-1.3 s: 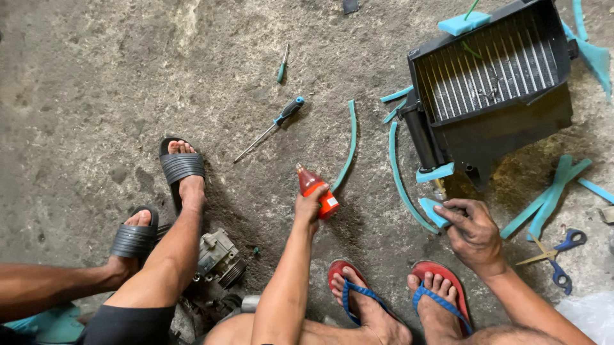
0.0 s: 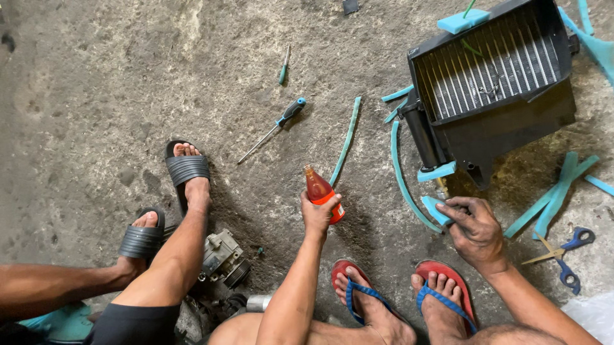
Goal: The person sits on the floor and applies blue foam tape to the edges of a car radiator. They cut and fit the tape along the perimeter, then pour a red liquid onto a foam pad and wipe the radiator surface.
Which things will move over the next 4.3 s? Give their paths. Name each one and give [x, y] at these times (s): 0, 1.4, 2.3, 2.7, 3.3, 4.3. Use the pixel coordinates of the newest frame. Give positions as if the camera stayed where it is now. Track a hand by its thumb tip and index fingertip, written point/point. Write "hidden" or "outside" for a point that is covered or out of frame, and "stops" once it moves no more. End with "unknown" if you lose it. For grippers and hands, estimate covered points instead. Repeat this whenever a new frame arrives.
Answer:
glass bottle with red label: [322, 195] [328, 182] [328, 203] [325, 215] [322, 219] [291, 168]
small blue foam pad: [436, 210] [441, 214] [431, 216] [421, 219] [386, 221] [353, 175]
left hand: [339, 195]/[316, 187] [337, 200]/[316, 176] [336, 221]/[317, 205] [335, 232]/[315, 217] [335, 234]/[312, 212] [310, 176]/[285, 159]
right hand: [454, 224]/[439, 206] [459, 230]/[444, 210] [450, 230]/[435, 212] [436, 234]/[423, 217] [406, 231]/[388, 218] [360, 185]/[349, 173]

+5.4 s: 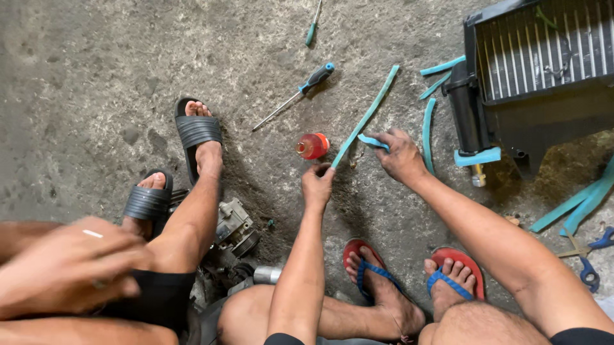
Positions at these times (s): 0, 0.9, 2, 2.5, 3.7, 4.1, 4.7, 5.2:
long blue foam strip: [366, 118] [370, 117] [382, 170] [376, 185] [401, 161] [381, 140] [389, 163] [398, 166]
small blue foam pad: [373, 142] [374, 154] [407, 172] [400, 175] [453, 184] [460, 193] [440, 195] [417, 194]
left hand: [331, 168]/[328, 165] [372, 172]/[371, 170] [368, 229]/[364, 229] [348, 234]/[345, 231] [348, 169]/[341, 160] [352, 185]/[351, 179] [375, 220]/[372, 216] [382, 221]/[380, 217]
right hand: [375, 150]/[369, 136] [378, 168]/[368, 156] [417, 180]/[407, 166] [413, 183]/[400, 174] [456, 198]/[461, 182] [462, 208]/[469, 192] [444, 205]/[446, 191] [431, 204]/[420, 191]

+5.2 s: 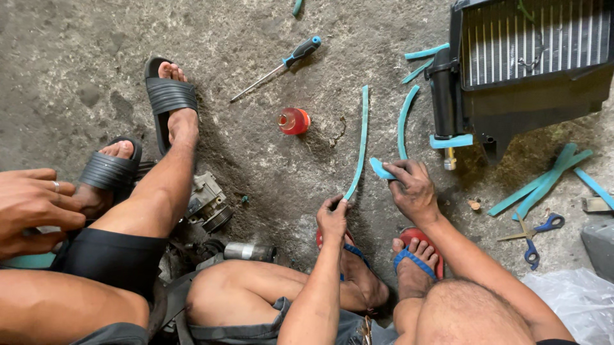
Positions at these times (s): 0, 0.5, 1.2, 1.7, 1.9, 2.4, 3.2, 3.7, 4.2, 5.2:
long blue foam strip: [364, 146] [368, 146] [364, 153] [363, 159] [386, 140] [382, 147] [374, 140] [378, 141] [378, 137] [377, 135]
small blue foam pad: [382, 170] [376, 161] [352, 119] [368, 145] [371, 158] [395, 140] [370, 158] [369, 168] [370, 169] [379, 173]
left hand: [344, 200]/[342, 197] [344, 200]/[344, 198] [348, 199]/[346, 196] [350, 195]/[349, 194] [349, 193]/[348, 192] [345, 195]/[344, 193] [346, 192]/[345, 190] [346, 192]/[344, 189] stops
right hand: [394, 180]/[385, 166] [383, 174]/[364, 167] [360, 127]/[346, 116] [375, 159]/[362, 149] [376, 174]/[360, 164] [394, 158]/[382, 147] [381, 171]/[366, 163] [378, 182]/[364, 172] [376, 181]/[361, 171] [385, 180]/[374, 169]

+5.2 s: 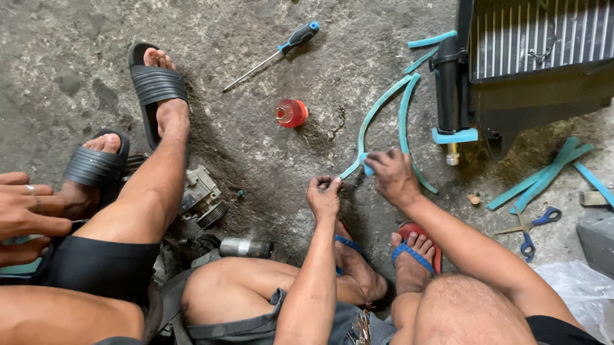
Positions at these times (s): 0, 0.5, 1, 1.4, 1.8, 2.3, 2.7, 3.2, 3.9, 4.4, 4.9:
long blue foam strip: [365, 125] [363, 118] [362, 116] [364, 116] [365, 118] [359, 118] [357, 117] [364, 118] [359, 130] [387, 110] [387, 110]
small blue foam pad: [367, 164] [360, 170] [361, 172] [360, 173] [362, 170] [348, 168] [350, 167] [366, 142] [394, 175] [491, 186] outside
left hand: [337, 180]/[329, 179] [336, 178]/[329, 178] [350, 179]/[347, 173] [345, 177]/[344, 173] [344, 177]/[343, 173] [341, 178]/[340, 174] [336, 177]/[335, 174] [332, 176]/[331, 174] [312, 182]/[311, 175] [316, 185]/[294, 172] [455, 153]/[435, 122]
right hand: [374, 171]/[362, 160] [375, 177]/[359, 168] [370, 180]/[361, 167] [373, 179]/[361, 168] [376, 174]/[360, 167] [366, 170]/[350, 162] [365, 174]/[347, 162] [372, 150]/[364, 140] [413, 184]/[398, 167] [506, 208]/[502, 185] outside

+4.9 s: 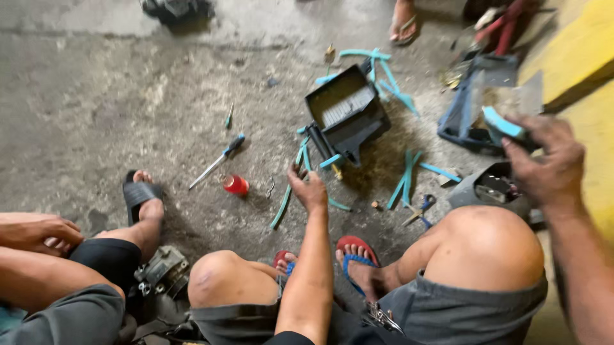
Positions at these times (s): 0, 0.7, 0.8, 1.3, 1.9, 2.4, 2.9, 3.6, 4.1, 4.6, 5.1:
curved blue foam strip: [310, 169] [310, 169] [310, 169] [310, 169] [310, 169] [299, 170] [296, 181] [331, 151] [384, 80] [410, 84] [422, 81]
small blue foam pad: [503, 125] [389, 83] [373, 99] [360, 201] [362, 194] stops
left hand: [310, 171]/[293, 159] [296, 143]/[288, 137] [286, 155]/[281, 151] [285, 188]/[274, 184] [298, 176]/[282, 167] [300, 179]/[288, 165] [299, 169]/[283, 160] [317, 111]/[328, 110] [396, 118]/[392, 89] [323, 125]/[318, 123] [332, 150]/[322, 162]
right hand: [509, 145]/[514, 124] [399, 94]/[397, 65] [384, 110]/[382, 86] [366, 198]/[374, 190] [306, 183]/[307, 180] [307, 178]/[312, 178] [309, 185]/[312, 185] [344, 135]/[343, 137] [400, 77]/[394, 76] [427, 80]/[421, 78] [437, 75]/[433, 73]

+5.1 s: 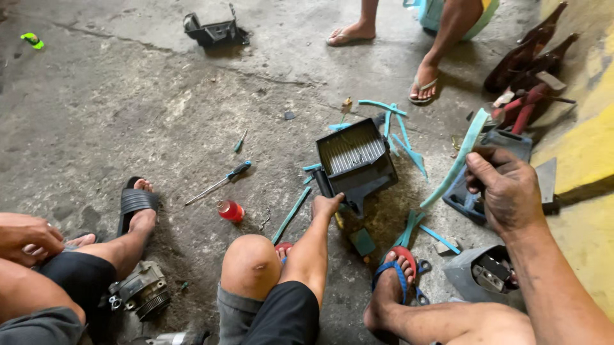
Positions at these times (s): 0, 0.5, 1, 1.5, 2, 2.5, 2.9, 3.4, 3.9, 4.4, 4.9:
curved blue foam strip: [460, 159] [458, 169] [443, 159] [436, 161] [416, 172] [388, 182] [391, 200] [348, 167] [350, 150] [348, 147] [354, 148]
radiator in black housing: [356, 163] [368, 162] [367, 162] [372, 164] [370, 166] [375, 172] stops
left hand: [344, 196]/[331, 204] [369, 195]/[362, 205] [358, 177]/[354, 190] [354, 187]/[351, 192] [368, 171]/[361, 181] [359, 142]/[359, 141] [317, 147]/[319, 151] [315, 161]/[317, 168] [322, 169]/[324, 174] [325, 175]/[320, 176] [326, 178]/[320, 176]
right hand: [473, 157]/[469, 154] [475, 151]/[469, 148] [463, 156]/[457, 152] [452, 158]/[454, 152] [423, 157]/[428, 148] [404, 161]/[410, 149] [399, 168]/[405, 158] [379, 167]/[368, 159] [343, 164]/[337, 160] [339, 176]/[322, 162] [327, 173]/[330, 177]

